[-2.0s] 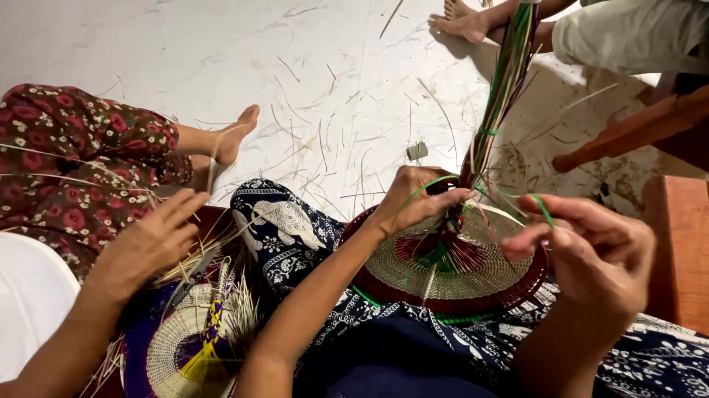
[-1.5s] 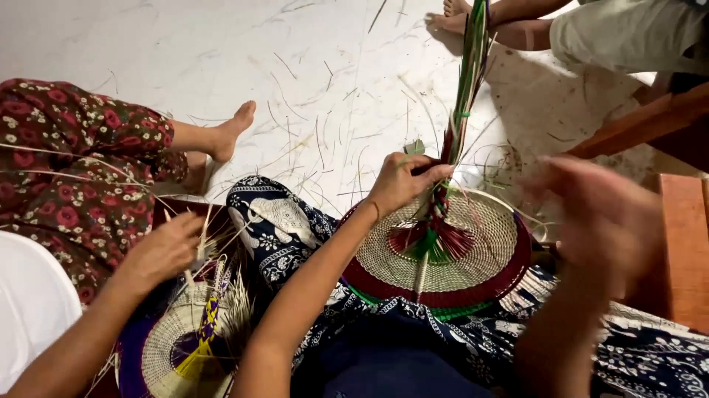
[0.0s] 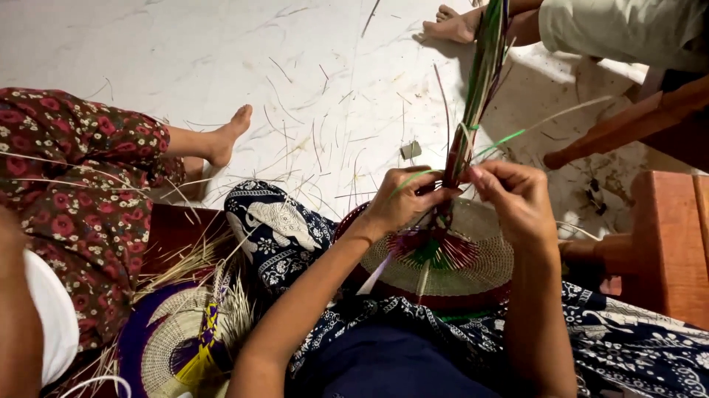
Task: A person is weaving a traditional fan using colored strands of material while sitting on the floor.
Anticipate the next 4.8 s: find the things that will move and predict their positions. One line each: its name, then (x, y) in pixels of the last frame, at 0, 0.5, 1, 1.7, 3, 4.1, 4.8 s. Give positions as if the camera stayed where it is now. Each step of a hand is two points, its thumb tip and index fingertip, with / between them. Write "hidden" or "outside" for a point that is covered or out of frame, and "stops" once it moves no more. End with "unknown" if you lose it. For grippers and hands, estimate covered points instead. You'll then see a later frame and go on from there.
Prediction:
woven fan with maroon and green rim and long strand handle: (436, 238) (461, 234) (451, 231) (433, 231) (422, 231) (407, 237) (420, 230)
left hand: (459, 193)/(448, 196) (456, 168)/(464, 158) (439, 167)/(435, 177) (408, 171)/(406, 183) (412, 165)/(391, 184) (424, 165)/(404, 177) (442, 159)/(425, 169)
right hand: (473, 172)/(465, 181) (505, 173)/(498, 152) (445, 144)/(435, 152) (437, 182)/(439, 174) (417, 151)/(408, 154) (412, 166)/(428, 179) (435, 171)/(442, 177)

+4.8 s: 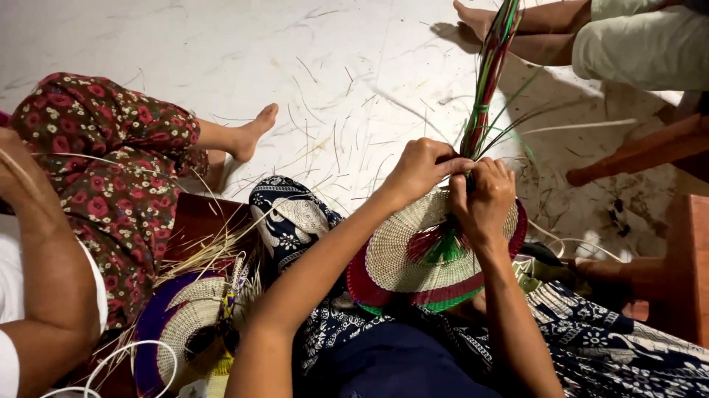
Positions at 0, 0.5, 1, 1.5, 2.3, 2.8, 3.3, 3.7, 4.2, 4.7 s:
left hand: (471, 165)/(452, 173) (463, 176)/(444, 182) (457, 165)/(454, 172) (459, 171)/(459, 166) (464, 173)/(463, 167) (460, 177)/(463, 173) (466, 176)/(463, 169) (472, 185)/(464, 178) (472, 176)/(457, 180) (479, 188)/(464, 189)
right hand: (462, 176)/(469, 184) (456, 180)/(460, 185) (452, 176)/(458, 182) (477, 156)/(480, 158) (493, 151)/(485, 157) (489, 146)/(473, 157) (455, 204)/(469, 201) (497, 169)/(493, 165) (471, 218)/(458, 225) (541, 176)/(511, 173)

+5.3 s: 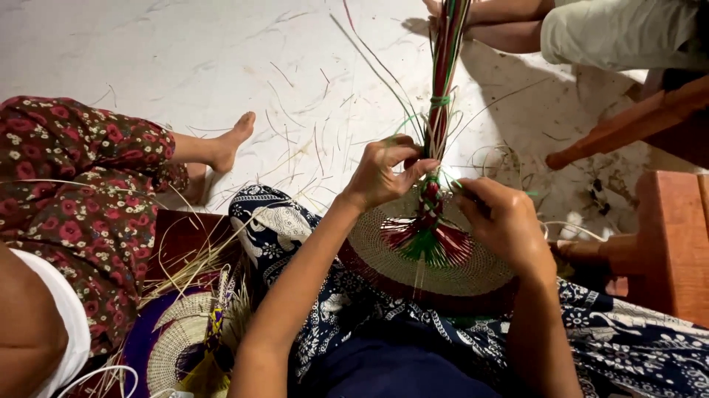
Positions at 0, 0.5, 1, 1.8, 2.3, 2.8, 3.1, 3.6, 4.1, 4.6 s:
woven fan with maroon and green rim and long strand handle: (425, 232) (405, 207) (394, 213) (395, 220) (385, 222) (392, 229) (395, 231) (379, 201) (520, 132) (444, 132)
left hand: (441, 167)/(419, 173) (404, 155)/(389, 172) (401, 165)/(392, 182) (396, 180)/(382, 181) (386, 182)/(362, 202) (382, 197)/(362, 209) (385, 189)/(368, 215) (290, 135)/(308, 139) outside outside/(434, 32)
right hand: (458, 201)/(457, 184) (435, 169)/(431, 151) (407, 118)/(408, 116) (403, 171)/(407, 175) (387, 261)/(377, 252) (397, 195)/(398, 199) (402, 195)/(385, 206) (562, 182)/(533, 148) (609, 159)/(551, 28) (594, 159)/(586, 152)

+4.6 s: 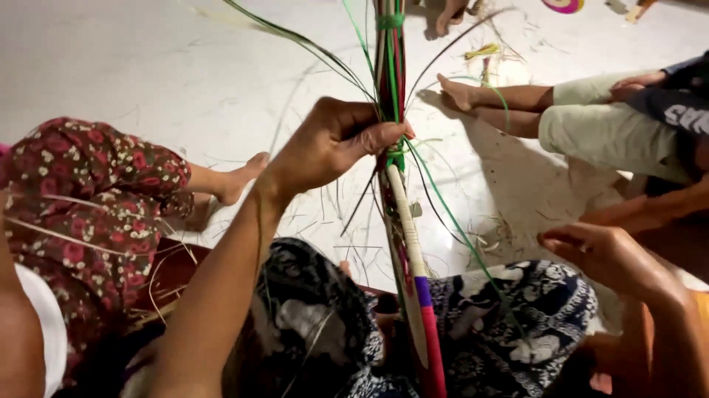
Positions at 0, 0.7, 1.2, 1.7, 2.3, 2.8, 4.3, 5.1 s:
woven fan with maroon and green rim and long strand handle: (403, 238) (426, 306) (371, 330) (377, 315) (394, 316) (405, 314) (402, 314) (408, 310)
left hand: (405, 131)/(400, 150) (451, 207)/(412, 226) (389, 246)/(367, 259) (395, 249)/(379, 244) (405, 247)/(402, 241) (428, 245)/(410, 255) (435, 245)/(433, 237) (431, 251)/(430, 244)
right hand: (548, 245)/(543, 237) (409, 294)/(410, 294) (420, 275)/(408, 272) (377, 247)/(376, 213) (393, 257)/(412, 254) (418, 240)/(428, 249) (405, 294)/(400, 295) (429, 266)/(428, 264)

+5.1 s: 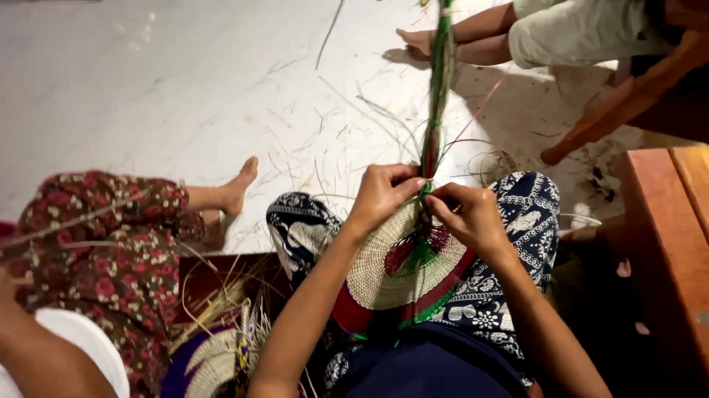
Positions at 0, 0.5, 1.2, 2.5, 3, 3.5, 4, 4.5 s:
woven fan with maroon and green rim and long strand handle: (419, 245) (421, 242) (418, 244) (425, 244) (428, 248) (450, 203) (420, 214) (410, 213)
left hand: (427, 185)/(426, 180) (427, 185)/(422, 186) (421, 184)/(415, 183) (435, 188)/(422, 190) (442, 197)/(422, 191) (440, 169)/(434, 161) (408, 184)/(399, 196) (394, 179)/(384, 191)
right hand: (429, 200)/(428, 200) (439, 157)/(443, 146) (428, 204)/(430, 202) (451, 213)/(447, 220) (458, 190)/(452, 198) (493, 186)/(506, 161) (433, 196)/(441, 157) (382, 241)/(391, 225)

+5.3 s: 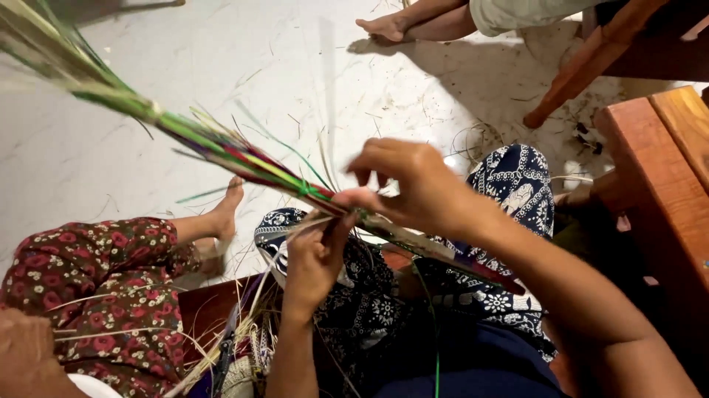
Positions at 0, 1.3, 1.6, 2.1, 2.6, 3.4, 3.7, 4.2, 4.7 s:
woven fan with maroon and green rim and long strand handle: (393, 234) (386, 261) (379, 261) (369, 271) (404, 254) (411, 247) stops
left hand: (350, 220)/(353, 216) (343, 235)/(331, 259) (328, 220)/(327, 244) (339, 242)/(330, 237) (386, 191)/(377, 205) (391, 193)/(385, 194) (395, 193)/(389, 190) (397, 194)/(391, 188) (395, 194)/(395, 187)
right hand: (340, 203)/(347, 191) (351, 220)/(353, 230) (331, 217)/(309, 224) (339, 261)/(332, 228) (381, 205)/(394, 202) (418, 144)/(417, 156) (408, 155)/(414, 150) (399, 160)/(401, 159) (417, 165)/(417, 176)

